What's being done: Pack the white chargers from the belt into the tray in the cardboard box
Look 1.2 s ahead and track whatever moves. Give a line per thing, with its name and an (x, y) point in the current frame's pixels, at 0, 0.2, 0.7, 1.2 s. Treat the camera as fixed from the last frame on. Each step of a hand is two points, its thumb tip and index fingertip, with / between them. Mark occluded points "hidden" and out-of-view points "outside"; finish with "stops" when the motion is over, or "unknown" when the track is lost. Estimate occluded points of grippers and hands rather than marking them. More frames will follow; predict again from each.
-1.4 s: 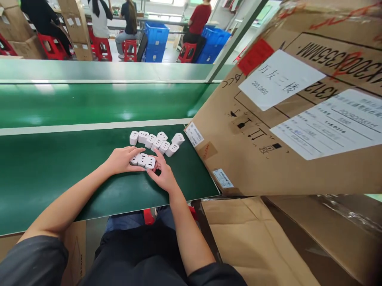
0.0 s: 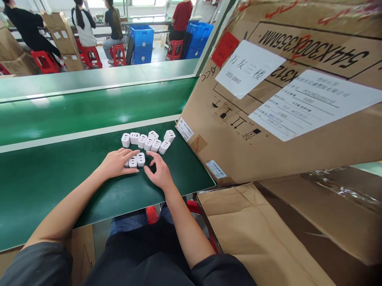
row of four white chargers: (134, 161) (136, 161) (137, 163) (125, 160)
left hand: (138, 169)/(138, 151) (139, 168)/(138, 152) (142, 170)/(140, 156) (119, 141)/(136, 146)
right hand: (146, 167)/(145, 155) (143, 169)/(142, 157) (141, 167)/(142, 156) (127, 172)/(120, 147)

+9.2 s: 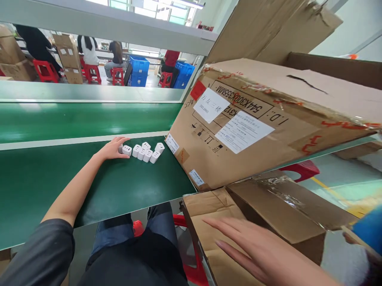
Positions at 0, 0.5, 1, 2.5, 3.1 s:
left hand: (129, 157)/(129, 139) (117, 152)/(121, 141) (120, 159)/(127, 147) (133, 164)/(131, 152) (139, 161)/(135, 154)
right hand: (219, 243)/(202, 223) (131, 154)/(127, 150) (135, 153)/(130, 146) (138, 159)/(136, 150) (145, 159)/(135, 146)

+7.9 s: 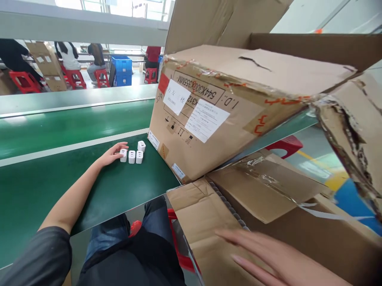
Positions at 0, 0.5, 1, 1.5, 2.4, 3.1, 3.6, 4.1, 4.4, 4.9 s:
white charger: (124, 155) (124, 154) (123, 156) (124, 156) (131, 162) (123, 181) (115, 177) (115, 177) (114, 174) (109, 169)
group of three white chargers: (138, 156) (136, 155) (137, 156) (136, 158) (145, 164) (134, 181) stops
left hand: (124, 154)/(127, 144) (131, 162)/(130, 142) (126, 164)/(129, 140) (130, 164)/(133, 147) (138, 168)/(138, 159) (132, 186)/(132, 173) (103, 173)/(119, 150) (109, 182)/(124, 160) (115, 179)/(125, 162) (114, 173)/(113, 161)
right hand: (224, 248)/(205, 226) (143, 160)/(139, 148) (146, 153)/(140, 146) (143, 166)/(138, 151) (143, 170)/(145, 160) (134, 190)/(135, 179) stops

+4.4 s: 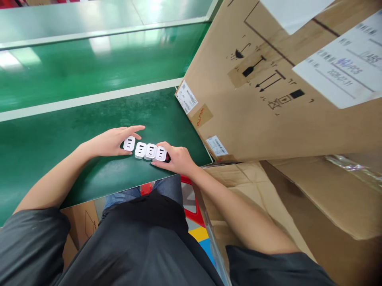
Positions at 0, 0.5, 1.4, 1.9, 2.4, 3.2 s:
white charger: (129, 144) (125, 141) (127, 148) (127, 150) (131, 147) (146, 153)
left hand: (131, 150)/(143, 128) (131, 146)/(130, 129) (135, 155)/(132, 134) (133, 155)/(134, 139) (132, 159)/(144, 136) (156, 161)/(157, 142)

